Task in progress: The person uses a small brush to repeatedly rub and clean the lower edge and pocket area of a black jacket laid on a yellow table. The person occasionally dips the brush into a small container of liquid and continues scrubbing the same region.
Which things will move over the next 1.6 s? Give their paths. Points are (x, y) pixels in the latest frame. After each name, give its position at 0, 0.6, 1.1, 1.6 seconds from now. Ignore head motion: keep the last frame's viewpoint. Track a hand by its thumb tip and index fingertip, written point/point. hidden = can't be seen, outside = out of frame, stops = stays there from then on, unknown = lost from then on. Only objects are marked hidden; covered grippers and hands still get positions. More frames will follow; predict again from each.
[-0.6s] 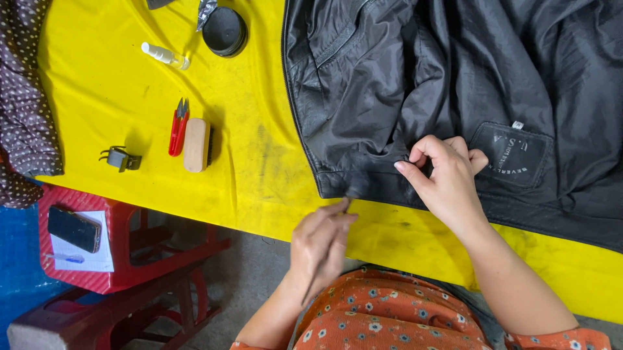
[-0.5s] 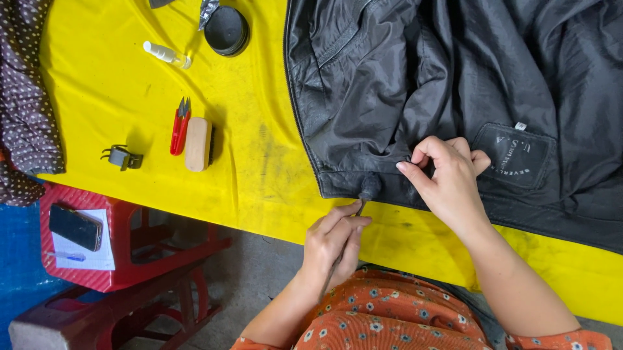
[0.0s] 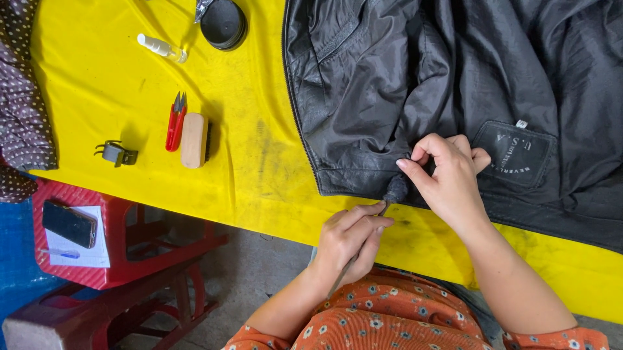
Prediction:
small thin-handled brush with dark round tip: (363, 238) (371, 242) (384, 235) (400, 250)
left hand: (380, 224)/(393, 222) (385, 232)/(397, 230) (397, 226)/(409, 223) (419, 239)/(428, 238)
right hand: (403, 162)/(413, 161) (409, 153)/(413, 155) (451, 144)/(445, 154) (456, 142)/(444, 153)

